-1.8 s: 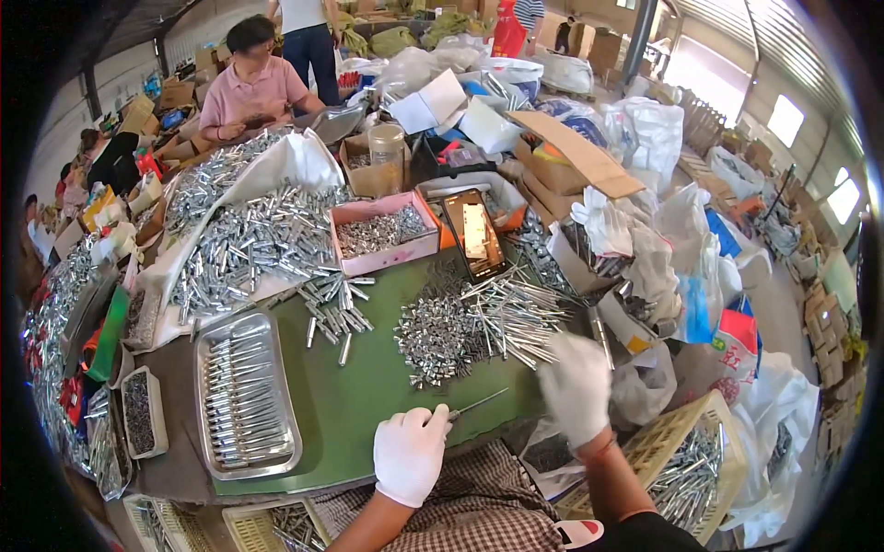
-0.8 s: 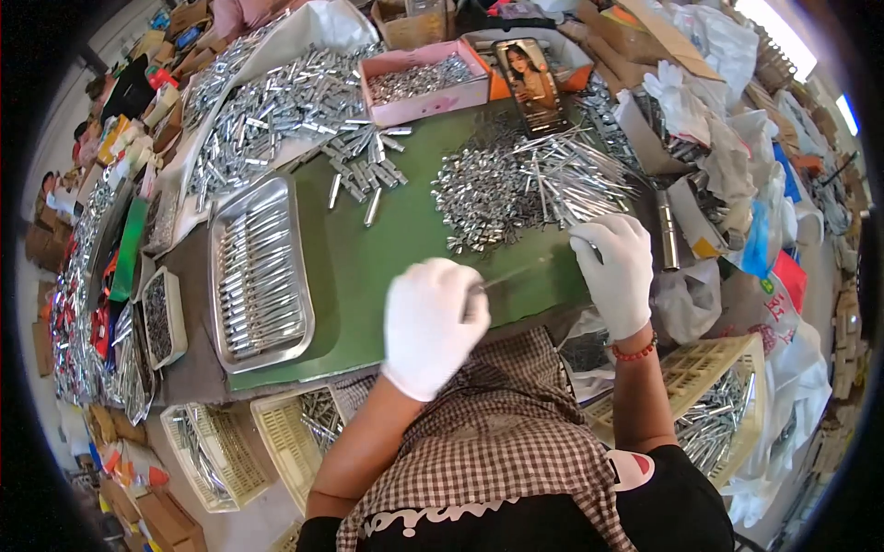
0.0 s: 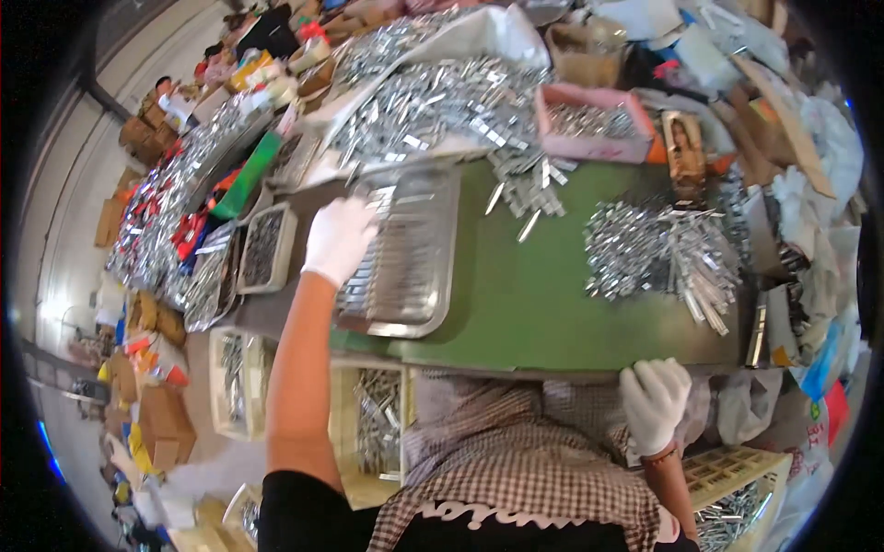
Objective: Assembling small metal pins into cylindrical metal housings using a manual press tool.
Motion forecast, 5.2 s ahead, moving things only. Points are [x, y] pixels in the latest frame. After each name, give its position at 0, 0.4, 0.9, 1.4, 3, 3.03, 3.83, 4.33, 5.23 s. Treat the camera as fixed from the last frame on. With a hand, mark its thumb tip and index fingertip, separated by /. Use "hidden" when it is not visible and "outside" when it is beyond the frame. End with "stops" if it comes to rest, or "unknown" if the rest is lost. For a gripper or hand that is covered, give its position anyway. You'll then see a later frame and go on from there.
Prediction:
metal housing with fitted pin: [370, 207] [377, 228] hidden hidden hidden hidden hidden hidden hidden
cylindrical metal housing: [529, 226] [529, 226] [529, 226] [519, 209] [603, 340] [603, 339] hidden hidden hidden
thin metal pin: hidden hidden hidden [663, 253] [613, 341] [613, 339] [611, 337] [610, 336] [624, 335]
left hand: [372, 227]/[370, 224] [364, 239]/[368, 241] [445, 266]/[452, 251] [513, 232]/[510, 227] [586, 350]/[588, 340] [587, 349]/[589, 339] [603, 350]/[597, 342] [601, 352]/[593, 349] [585, 357]/[576, 356]
right hand: [632, 386]/[630, 375] [617, 391]/[617, 385] [636, 326]/[637, 319] [672, 281]/[667, 275] [630, 343]/[627, 339] [631, 341]/[628, 337] [627, 341]/[624, 337] [619, 340]/[616, 335] [599, 360]/[602, 354]

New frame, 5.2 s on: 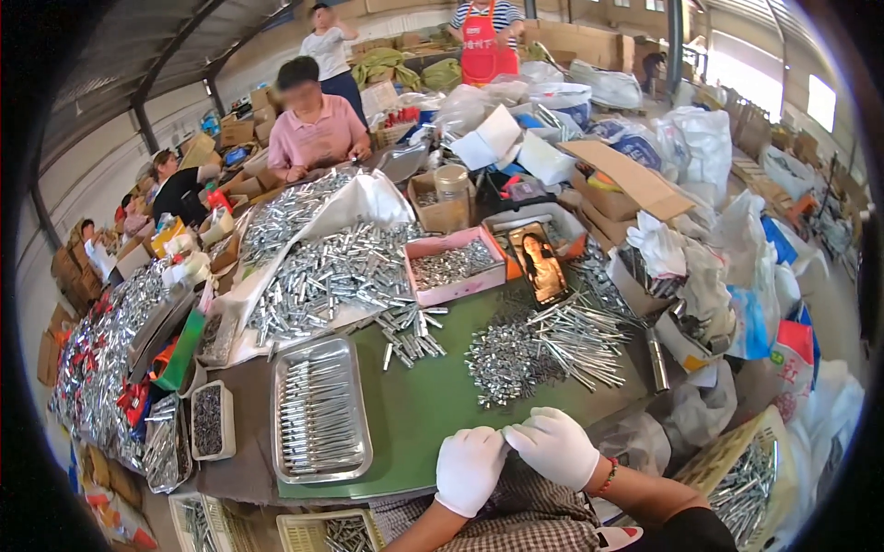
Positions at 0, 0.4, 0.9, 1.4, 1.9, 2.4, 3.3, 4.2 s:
thick steel cylinder tool: [658, 362] [650, 337] [535, 437] [595, 385] [644, 364] stops
thin metal pin: [533, 418] [539, 415] [548, 414] [536, 418] [538, 416] [344, 380] hidden hidden
cylindrical metal housing: [387, 356] [387, 356] [387, 356] [387, 356] [387, 356] [387, 356] [375, 351] [510, 435]
thin metal pin: hidden hidden hidden hidden hidden hidden [536, 413] [527, 429]
left hand: [507, 448]/[498, 450] [507, 439]/[503, 430] [505, 445]/[501, 436] [504, 443]/[500, 430] [512, 442]/[509, 432] [333, 394]/[331, 390] [366, 353]/[364, 351] [503, 442]/[501, 437]
right hand: [517, 445]/[517, 441] [649, 359]/[654, 330] [551, 456]/[545, 415] [592, 406]/[607, 364] [578, 359]/[571, 349] [573, 408]/[573, 402] [543, 415]/[545, 413] [541, 428]/[536, 424]

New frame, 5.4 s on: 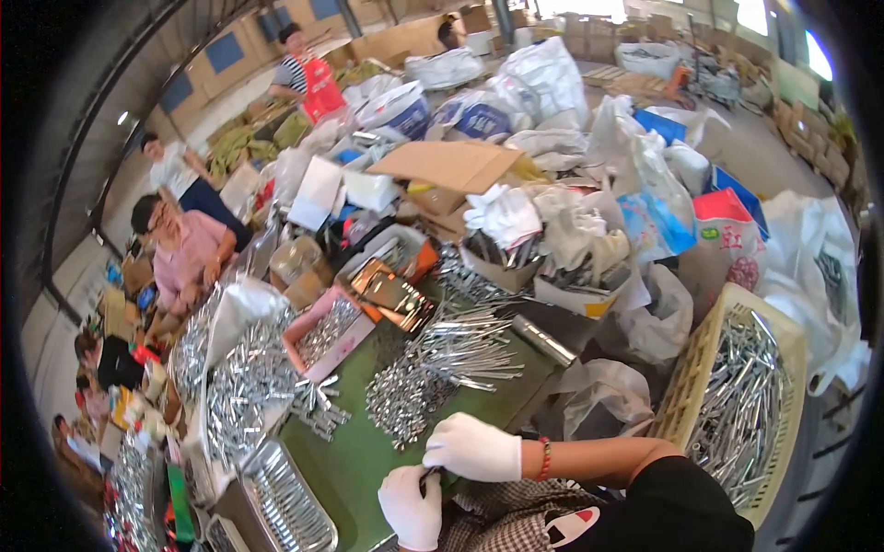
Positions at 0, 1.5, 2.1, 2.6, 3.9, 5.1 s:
thick steel cylinder tool: [544, 341] [544, 341] [532, 359] [495, 396] hidden [536, 338]
cylindrical metal housing: [427, 473] hidden [439, 459] [437, 465] [441, 464] hidden
left hand: [433, 474]/[426, 469] [430, 473]/[421, 473] [447, 466]/[440, 462] [448, 467]/[442, 468] [455, 465]/[449, 463] [326, 433]/[329, 430]
right hand: [438, 465]/[442, 464] [440, 473]/[436, 467] [531, 348]/[522, 318] [514, 412]/[490, 374] [498, 323]/[497, 319] [460, 444]/[450, 442]

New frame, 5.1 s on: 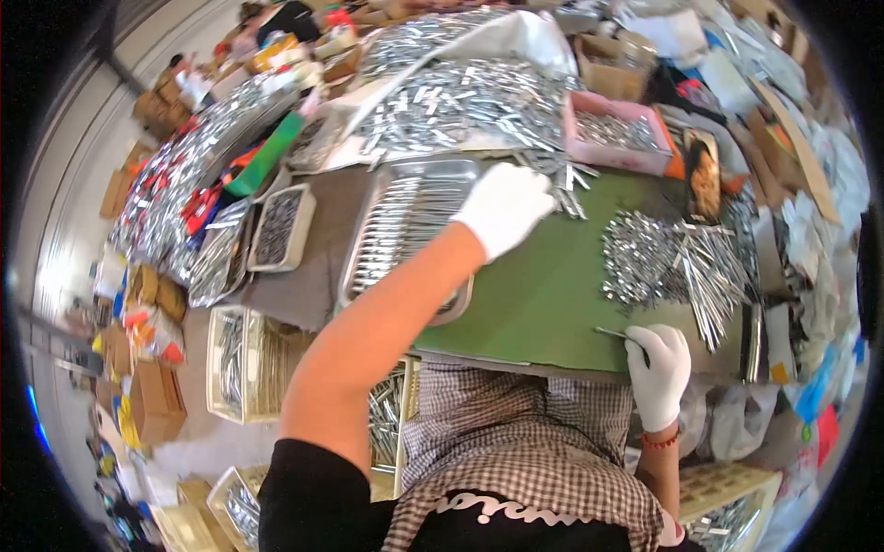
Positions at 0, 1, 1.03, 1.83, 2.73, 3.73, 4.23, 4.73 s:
thick steel cylinder tool: [753, 342] [753, 342] [753, 342] [753, 342] [753, 342] [753, 330] [751, 341] [718, 352]
cylindrical metal housing: [552, 201] [599, 344] [601, 344] [602, 343] [600, 343] [604, 345] [586, 344] [584, 348]
thin metal pin: [612, 333] [621, 345] [621, 345] [631, 344] [616, 346] [636, 344] [614, 354] [614, 364]
left hand: [532, 209]/[534, 209] [585, 353]/[588, 343] [586, 354]/[589, 343] [582, 357]/[587, 344] [585, 356]/[590, 344] [589, 356]/[596, 337] [569, 351]/[571, 341] [571, 356]/[570, 345]
right hand: [630, 343]/[630, 334] [641, 351]/[641, 343] [642, 352]/[641, 343] [674, 311]/[677, 309] [615, 347]/[614, 343] [737, 355]/[748, 337] [700, 307]/[708, 299] [726, 322]/[736, 311]

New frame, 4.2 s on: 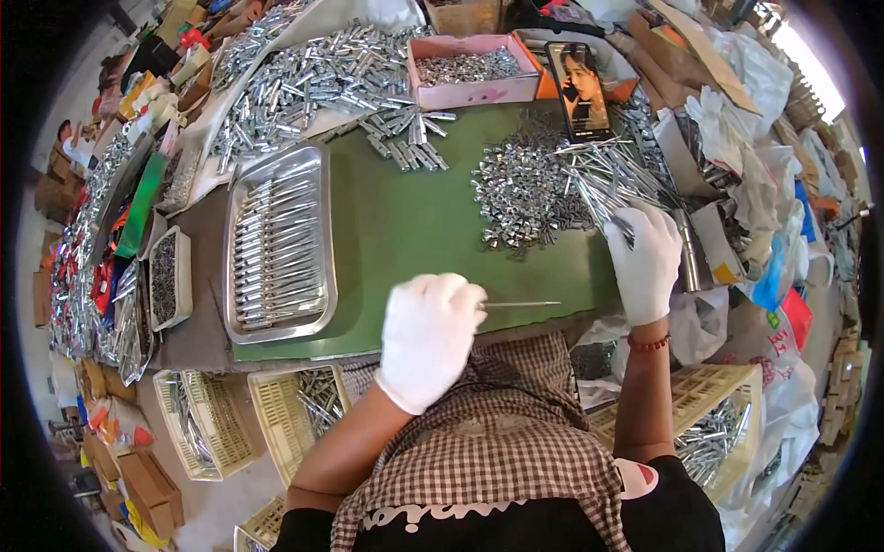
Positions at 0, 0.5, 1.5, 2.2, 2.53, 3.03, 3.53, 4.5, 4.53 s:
thick steel cylinder tool: [687, 251] [648, 273] [548, 321] [623, 287] [652, 272] [689, 253] stops
cylindrical metal housing: [482, 305] [479, 313] [515, 304] [518, 302] [524, 305] hidden hidden hidden hidden
thin metal pin: [525, 304] [526, 316] [568, 282] [557, 287] [557, 290] [342, 176] [293, 188] hidden hidden
left hand: [472, 314]/[471, 303] [474, 320]/[470, 309] [510, 314]/[510, 300] [505, 316]/[508, 295] [519, 314]/[519, 303] [303, 200]/[298, 200] [260, 212]/[267, 213] [491, 288]/[485, 282] [503, 302]/[496, 293]
right hand: [615, 227]/[623, 216] [651, 236]/[659, 223] [547, 346]/[565, 290] [649, 212]/[648, 205] [645, 206]/[646, 200] [601, 268]/[599, 260] [571, 276]/[573, 271] [565, 279]/[565, 276] [565, 280]/[563, 275]

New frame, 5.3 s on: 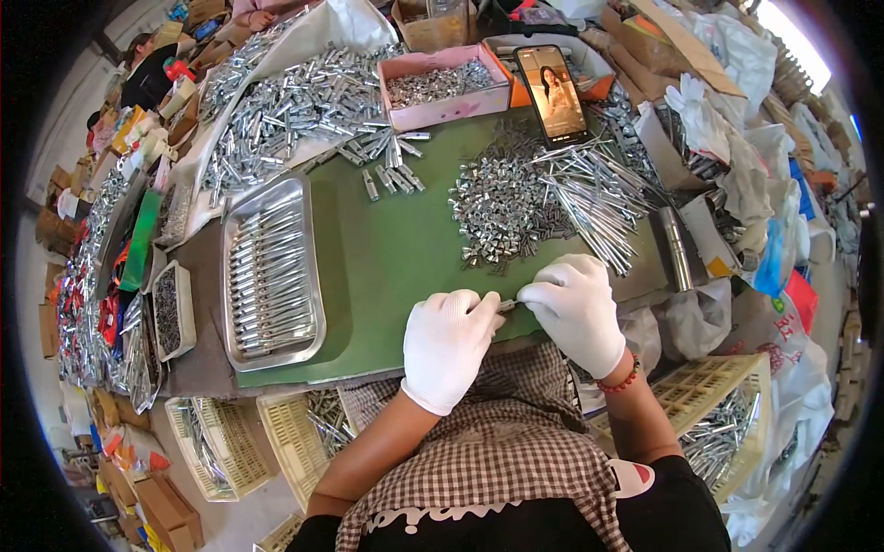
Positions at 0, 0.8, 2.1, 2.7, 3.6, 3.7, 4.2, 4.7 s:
thick steel cylinder tool: [675, 248] [675, 248] [675, 248] [675, 248] [675, 248] [674, 240] [549, 318] [663, 237]
thin metal pin: [519, 302] [538, 294] [542, 291] [532, 294] [543, 287] [547, 287] [556, 284] [545, 287]
right hand: [536, 298]/[530, 297] [541, 238]/[543, 234] [552, 240]/[551, 238] [547, 281]/[534, 270] [608, 271]/[603, 244] [680, 252]/[689, 218] [549, 352]/[543, 301] [661, 239]/[666, 214]

